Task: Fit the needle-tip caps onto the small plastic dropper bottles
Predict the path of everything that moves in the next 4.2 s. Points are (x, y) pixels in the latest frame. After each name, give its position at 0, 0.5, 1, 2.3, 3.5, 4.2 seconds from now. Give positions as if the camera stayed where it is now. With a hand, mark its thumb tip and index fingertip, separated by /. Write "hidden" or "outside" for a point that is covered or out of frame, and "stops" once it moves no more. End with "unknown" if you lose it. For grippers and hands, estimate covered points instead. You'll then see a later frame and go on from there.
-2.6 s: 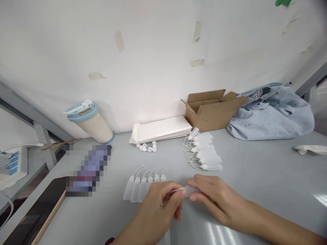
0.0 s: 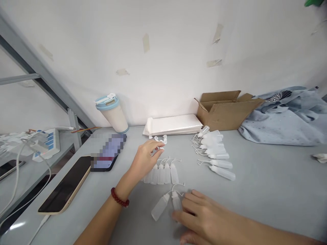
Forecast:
small translucent dropper bottle: (177, 203) (193, 195) (196, 181) (203, 175) stops
small white bottle cap: (160, 148) (175, 161) (186, 169) (188, 172) (193, 175) (193, 176)
left hand: (162, 150)/(166, 147) (177, 162)/(179, 161) (186, 170)/(188, 169) (190, 171)/(189, 171) (197, 176)/(196, 195) (194, 174)/(191, 192)
right hand: (180, 242)/(177, 222) (191, 211)/(194, 212) (199, 188)/(193, 191) (198, 177)/(201, 182) (204, 164)/(199, 175) (199, 174)/(197, 186)

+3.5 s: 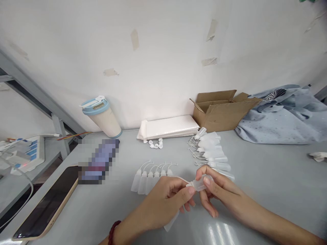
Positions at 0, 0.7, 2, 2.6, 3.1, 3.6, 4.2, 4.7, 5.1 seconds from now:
small translucent dropper bottle: (201, 184) (200, 186) (198, 185) (200, 186) (200, 189) (202, 161) (219, 157) (219, 162) (220, 161)
small white bottle cap: (191, 186) (190, 186) (190, 186) (191, 187) (193, 191) (194, 160) hidden hidden hidden
left hand: (195, 187)/(195, 208) (191, 184)/(189, 205) (192, 189)/(185, 208) (192, 184)/(191, 208) (192, 195)/(185, 211) (161, 159)/(165, 161) (151, 150)/(156, 146) (151, 151)/(155, 146) (151, 154)/(157, 153)
right hand: (202, 174)/(197, 185) (197, 184)/(196, 197) (202, 178)/(201, 193) (203, 181)/(199, 192) (198, 174)/(212, 194) (208, 162)/(203, 170) (222, 159)/(217, 157) (215, 163)/(214, 162) outside/(168, 215)

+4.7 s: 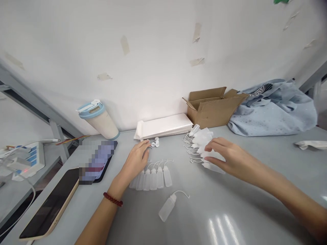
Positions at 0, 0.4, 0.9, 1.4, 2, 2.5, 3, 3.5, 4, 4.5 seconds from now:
small translucent dropper bottle: (168, 208) (167, 208) (178, 204) (184, 185) (183, 182) (186, 185) (187, 184) (190, 192) (190, 186) (190, 187)
small white bottle cap: (150, 145) (148, 151) (149, 151) (180, 170) (179, 169) (180, 169) (181, 170) (183, 176) (181, 172) (181, 173)
left hand: (147, 149)/(152, 144) (148, 152)/(154, 151) (150, 152)/(154, 150) (181, 167)/(184, 166) (179, 166)/(183, 170) (179, 166)/(181, 170) (180, 167)/(181, 167) (182, 173)/(187, 172) (181, 172)/(182, 170) (180, 173)/(181, 171)
right hand: (207, 157)/(206, 155) (175, 240)/(164, 207) (178, 223)/(174, 210) (189, 198)/(182, 196) (187, 193)/(188, 193) (192, 188)/(196, 184) (191, 189)/(198, 185) (197, 193)/(197, 187) (196, 187)/(200, 184) (194, 186)/(200, 184)

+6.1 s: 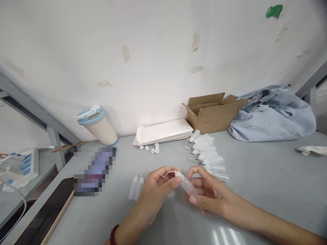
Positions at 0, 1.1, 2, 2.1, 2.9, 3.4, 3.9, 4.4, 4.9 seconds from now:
small translucent dropper bottle: (189, 186) (191, 182) (194, 182) (194, 184) (194, 186) (195, 188) (194, 191) (195, 189) (194, 186)
small white bottle cap: (179, 176) (179, 182) (185, 186) (185, 187) (185, 188) (186, 191) (187, 197) (187, 195) (186, 190)
left hand: (181, 175)/(181, 174) (184, 183)/(184, 200) (186, 181)/(190, 207) (187, 182)/(190, 207) (189, 185)/(190, 206) (190, 191)/(193, 205) (192, 189)/(198, 212) (189, 185)/(194, 210) (187, 193)/(187, 199)
right hand: (189, 196)/(189, 182) (200, 182)/(189, 181) (201, 180)/(191, 180) (202, 183)/(192, 182) (202, 185)/(191, 181) (201, 185)/(193, 188) (202, 187)/(192, 190) (201, 190)/(192, 185) (195, 180)/(195, 192)

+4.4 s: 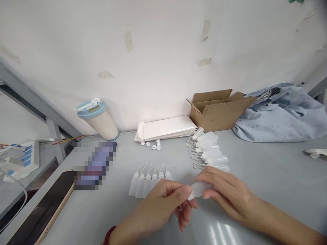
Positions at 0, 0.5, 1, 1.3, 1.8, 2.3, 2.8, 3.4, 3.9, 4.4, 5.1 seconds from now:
small translucent dropper bottle: (199, 189) (198, 186) (215, 147) (217, 137) (212, 143) hidden hidden hidden hidden hidden hidden
small translucent dropper bottle: (169, 176) (169, 176) (169, 176) (169, 176) (169, 176) (169, 182) (182, 175) (189, 186) (192, 183) (193, 186) (192, 182)
small white bottle cap: (191, 195) (189, 189) (204, 145) hidden hidden hidden hidden hidden hidden hidden hidden
small white bottle cap: hidden hidden hidden hidden (161, 148) (159, 160) (163, 164) (175, 177) (181, 183) stops
left hand: (193, 185)/(197, 210) (189, 193)/(189, 198) (166, 164)/(170, 166) (147, 151)/(161, 150) (160, 148)/(163, 151) (159, 162)/(160, 161) (164, 166)/(164, 164) (177, 178)/(177, 185) (182, 184)/(183, 188) (181, 182)/(179, 200) (183, 186)/(183, 197)
right hand: (206, 191)/(196, 185) (199, 179)/(199, 192) (223, 151)/(215, 148) (223, 139)/(215, 133) (215, 147)/(210, 145) (177, 202)/(169, 192) (183, 185)/(179, 183) (197, 187)/(197, 198) (197, 176)/(199, 190) (197, 177)/(198, 191) (196, 183)/(188, 183)

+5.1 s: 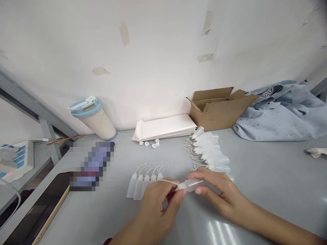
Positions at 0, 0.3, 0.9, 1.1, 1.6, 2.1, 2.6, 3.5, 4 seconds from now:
small translucent dropper bottle: (193, 184) (194, 184) (194, 184) (194, 184) (195, 187) (196, 186) (202, 155) (209, 139) (204, 130)
small white bottle cap: (181, 186) (183, 188) (183, 187) (183, 187) (183, 187) (185, 187) (194, 153) hidden hidden
small white bottle cap: hidden hidden hidden hidden hidden hidden hidden (155, 153) (147, 153)
left hand: (183, 189)/(183, 200) (183, 192)/(184, 195) (182, 188)/(185, 207) (183, 189)/(180, 214) (182, 189)/(182, 202) (181, 190)/(187, 198) (153, 151)/(155, 149) (154, 153)/(153, 157) (146, 155)/(145, 157)
right hand: (196, 186)/(188, 185) (194, 184)/(187, 187) (195, 184)/(189, 189) (196, 185)/(190, 189) (191, 186)/(195, 196) (194, 185)/(193, 194) (213, 161)/(204, 153) (217, 143)/(211, 137) (205, 130)/(200, 128)

